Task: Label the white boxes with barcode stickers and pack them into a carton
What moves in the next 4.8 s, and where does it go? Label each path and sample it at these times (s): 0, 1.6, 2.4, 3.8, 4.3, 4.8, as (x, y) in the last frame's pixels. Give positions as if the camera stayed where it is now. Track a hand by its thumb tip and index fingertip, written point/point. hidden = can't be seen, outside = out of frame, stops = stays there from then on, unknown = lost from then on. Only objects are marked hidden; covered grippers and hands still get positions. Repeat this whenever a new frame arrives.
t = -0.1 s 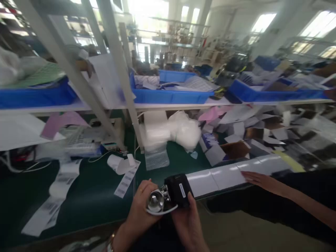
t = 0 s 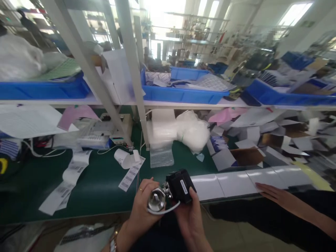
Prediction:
metal valve with black actuator: (171, 192) (132, 186) (91, 191) (109, 204) (116, 198) (128, 196)
left hand: (164, 198)/(163, 188) (128, 193)/(128, 169) (87, 215)/(86, 166) (102, 218)/(99, 181) (111, 213)/(110, 176) (103, 194)/(116, 180)
right hand: (190, 186)/(182, 181) (146, 170)/(144, 168) unknown

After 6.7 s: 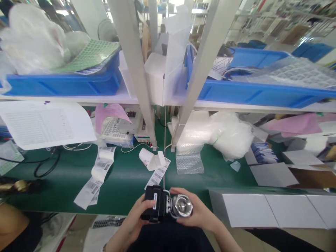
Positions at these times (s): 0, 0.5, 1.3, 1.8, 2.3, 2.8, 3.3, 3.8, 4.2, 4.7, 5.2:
metal valve with black actuator: (166, 204) (187, 205) (212, 205) (202, 198) (201, 196) (198, 197) (194, 196) (186, 195) (188, 192) (189, 186) (190, 182)
bubble wrap bag: (190, 162) (190, 162) (187, 177) (183, 174) (188, 176) (193, 183) (193, 193) (183, 189) (186, 186) (187, 182) (188, 180)
left hand: (154, 199)/(156, 195) (184, 177)/(184, 176) (189, 190)/(188, 192) (190, 183)/(187, 188) (192, 196)/(193, 200) (200, 208)/(200, 215) (200, 219)/(199, 220) (173, 206)/(176, 208) (184, 204)/(189, 200) (180, 203)/(182, 206) (189, 206)/(192, 202)

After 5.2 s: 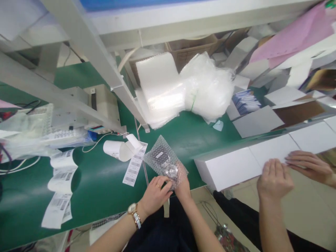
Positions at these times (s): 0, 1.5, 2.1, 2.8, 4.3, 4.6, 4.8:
metal valve with black actuator: (166, 164) hidden hidden (191, 201) (156, 190) (157, 190) (159, 191)
bubble wrap bag: (165, 162) (181, 180) (207, 174) (184, 203) (156, 190) (157, 190) (159, 191)
white cardboard box: (278, 118) (278, 118) (282, 115) (165, 168) (162, 184) (159, 188) (161, 187)
left hand: (170, 189)/(172, 183) (175, 177)/(181, 169) (275, 112)/(276, 115) (134, 190)/(140, 194) (124, 211)/(131, 216) (121, 207)/(123, 198) (136, 200)/(132, 186)
right hand: (185, 175)/(187, 165) (256, 164)/(250, 155) (260, 164)/(253, 153) (232, 189)/(230, 176) (226, 163)/(221, 159) unknown

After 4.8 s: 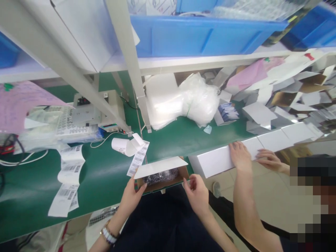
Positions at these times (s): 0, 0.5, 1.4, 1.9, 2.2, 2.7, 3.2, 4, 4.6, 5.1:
metal valve with black actuator: (162, 176) (169, 179) (172, 174) hidden hidden hidden hidden hidden hidden hidden
bubble wrap bag: (162, 176) (169, 179) (172, 174) hidden hidden hidden hidden hidden hidden hidden
white cardboard box: (162, 175) (171, 176) (174, 174) (174, 176) (174, 176) (172, 173) (170, 173) (179, 173) (184, 174) (184, 175)
left hand: (144, 183)/(140, 173) (152, 184)/(152, 176) (163, 190)/(165, 175) (149, 191)/(153, 187) (165, 192)/(169, 167) (165, 189)/(169, 168) (165, 186)/(169, 169) (178, 186)/(180, 170) (180, 203)/(176, 182) (106, 191)/(108, 186)
right hand: (180, 177)/(183, 177) (194, 174)/(193, 170) (188, 164)/(185, 156) (199, 177)/(186, 172) (187, 188)/(178, 166) (186, 185)/(175, 167) (182, 187)/(176, 168) (191, 186)/(182, 165) (190, 180)/(183, 169) (138, 179)/(137, 172)

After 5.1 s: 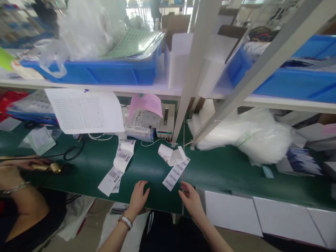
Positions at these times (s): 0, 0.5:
right hand: (181, 191)/(179, 183) (176, 173)/(184, 175)

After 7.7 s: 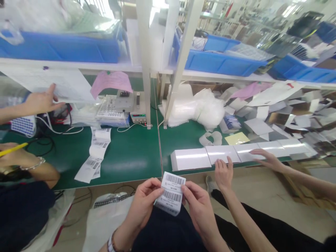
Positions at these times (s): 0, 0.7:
strip of barcode stickers: (171, 193) (164, 197)
left hand: (165, 189)/(161, 191) (156, 195)/(153, 196)
right hand: (181, 185)/(178, 193) (179, 189)/(179, 179)

